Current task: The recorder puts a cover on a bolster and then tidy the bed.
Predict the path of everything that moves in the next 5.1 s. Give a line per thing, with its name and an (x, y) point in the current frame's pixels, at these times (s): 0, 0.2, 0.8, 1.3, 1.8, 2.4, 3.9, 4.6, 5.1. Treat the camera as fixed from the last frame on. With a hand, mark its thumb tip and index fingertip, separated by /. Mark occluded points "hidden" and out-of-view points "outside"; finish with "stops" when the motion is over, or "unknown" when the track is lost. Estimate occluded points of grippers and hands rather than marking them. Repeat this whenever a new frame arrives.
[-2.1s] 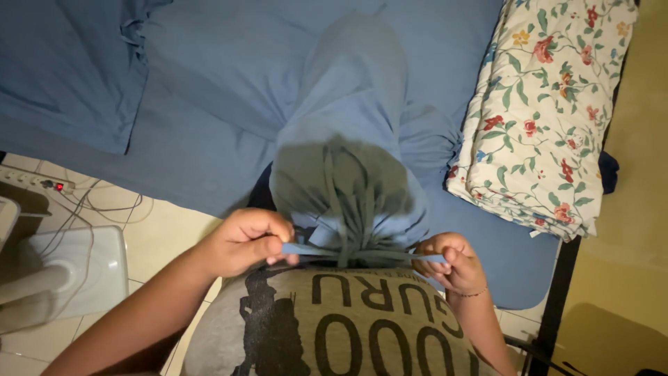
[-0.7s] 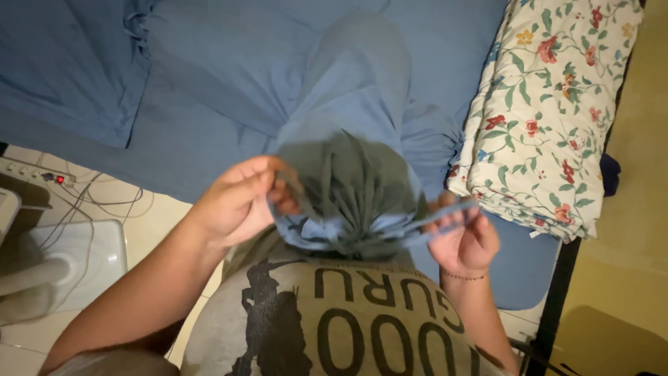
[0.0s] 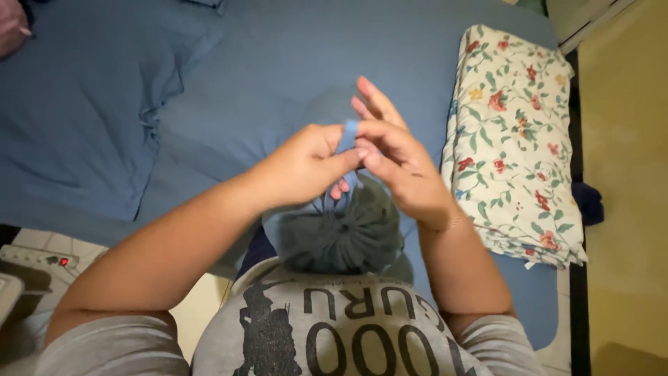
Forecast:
blue bolster with drawstring cover: (339, 198) (337, 189) (343, 185) (343, 181) (342, 176) (453, 28) (335, 21) (324, 22) (324, 22)
blue bolster with drawstring cover: (256, 157) (256, 157) (256, 157) (256, 157) (256, 157) (256, 157) (256, 157) (293, 152) (294, 137)
left hand: (366, 158)/(379, 154) (347, 145)/(362, 144) (350, 174)/(349, 169) (283, 243)/(254, 232) (295, 229)/(302, 188) (418, 75)/(434, 51) (268, 27)/(239, 44) (245, 130)/(234, 131) (240, 103)/(234, 110)
right hand: (366, 161)/(348, 134) (340, 199)/(341, 163) (371, 160)/(346, 159) (419, 157)/(409, 170) (380, 232)/(369, 219) (418, 138)/(404, 130) (420, 96)/(414, 99) (373, 180)/(383, 170) (388, 169)/(391, 173)

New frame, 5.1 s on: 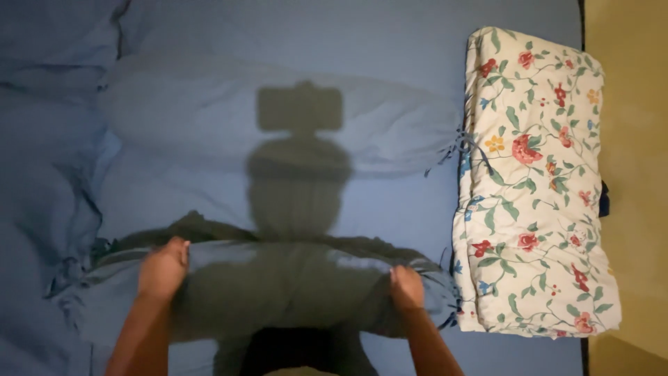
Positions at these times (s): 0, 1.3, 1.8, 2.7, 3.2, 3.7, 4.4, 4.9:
blue bolster with drawstring cover: (271, 289) (272, 195) (273, 205) (431, 263) stops
left hand: (184, 243)/(178, 251) (190, 119)/(188, 112) (260, 206)/(257, 174) (219, 244)/(192, 220) (328, 336)/(324, 309) outside outside outside
right hand: (394, 271)/(398, 275) (365, 194)/(399, 179) (367, 202)/(397, 184) (426, 284)/(461, 272) (434, 357)/(448, 345) outside/(512, 369) outside outside

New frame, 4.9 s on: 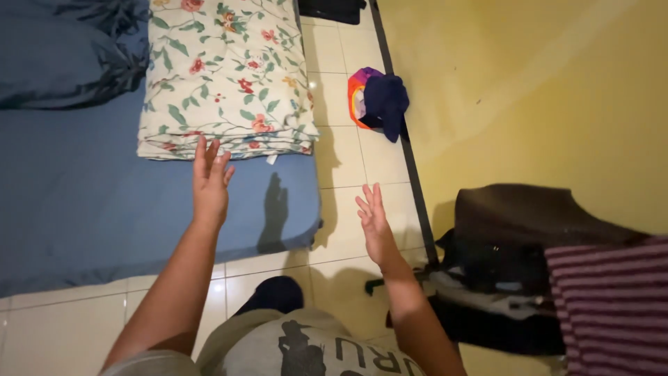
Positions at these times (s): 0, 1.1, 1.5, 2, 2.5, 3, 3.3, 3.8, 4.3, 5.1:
blue fitted bed sheet: (104, 198) (104, 198) (104, 198) (104, 198) (104, 198) (192, 210) (194, 209) (254, 220) (226, 218) (236, 230)
left hand: (218, 158)/(199, 138) (226, 81)/(205, 85) (255, 128)/(248, 146) (269, 136)/(264, 137) (336, 219)/(335, 240) (318, 228)/(316, 228) (312, 239)/(311, 239) (326, 237)/(320, 242) (321, 227)/(317, 230) (325, 241)/(318, 244)
right hand: (365, 214)/(376, 184) (369, 20)/(360, 6) (296, 64)/(276, 51) (308, 124)/(274, 126) (304, 149)/(259, 155) (287, 139)/(250, 149) (283, 133)/(246, 141) (323, 238)/(304, 252) (326, 234)/(323, 233) (327, 238)/(325, 240)

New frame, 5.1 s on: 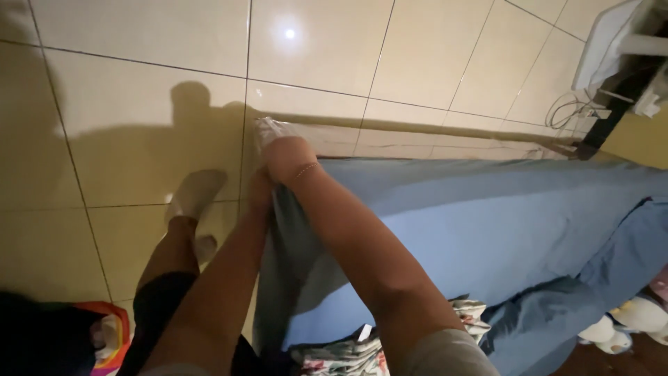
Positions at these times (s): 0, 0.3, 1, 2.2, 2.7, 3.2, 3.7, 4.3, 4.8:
blue fitted bed sheet: (480, 235) (485, 235) (505, 234) (501, 225) (500, 232) (479, 234) (481, 234) (495, 235) (495, 235)
left hand: (285, 157)/(296, 151) (292, 172)/(302, 165) (291, 195)/(295, 187) (285, 195)/(286, 189) (294, 179)/(287, 185) (323, 168)/(324, 160) (305, 157)/(307, 153) (281, 203)/(284, 189) outside/(413, 374)
right hand: (276, 157)/(275, 151) (288, 161)/(280, 160) (295, 172)/(282, 173) (293, 183)/(302, 179) (303, 162)/(317, 160) (340, 197)/(354, 183) (364, 204)/(369, 194) (365, 302)/(376, 287) outside

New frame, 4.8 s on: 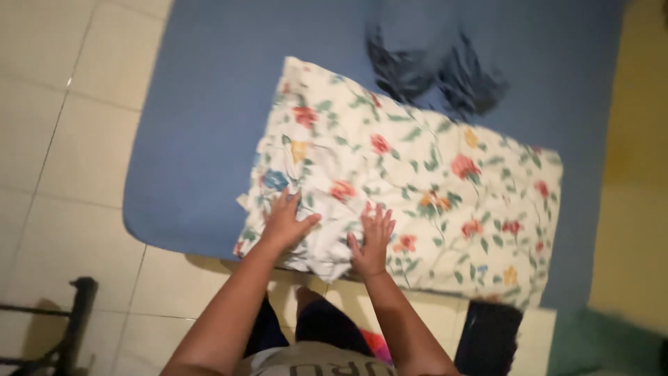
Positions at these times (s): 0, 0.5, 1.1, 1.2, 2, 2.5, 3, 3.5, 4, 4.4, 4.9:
folded floral blanket: (402, 188) (415, 195) (427, 209) (436, 213) (436, 165) (401, 164) (403, 187) (410, 198) (409, 197) (409, 186) (398, 202)
left hand: (318, 217)/(296, 191) (245, 198)/(254, 198) (294, 197)/(288, 198) (309, 166)/(304, 167) (457, 132)/(440, 118) (493, 158)/(488, 121) (427, 98)/(428, 92) (257, 256)/(277, 253) (283, 229)/(263, 228) (357, 209)/(355, 200) (363, 167)/(362, 146)
right hand: (351, 233)/(362, 213) (449, 267)/(444, 260) (511, 268)/(504, 254) (528, 257)/(522, 242) (467, 263)/(474, 260) (509, 281)/(506, 279) (522, 275)/(510, 269) (547, 288)/(525, 271) (541, 280)/(530, 275) (492, 252)/(505, 248) (438, 197)/(452, 180)

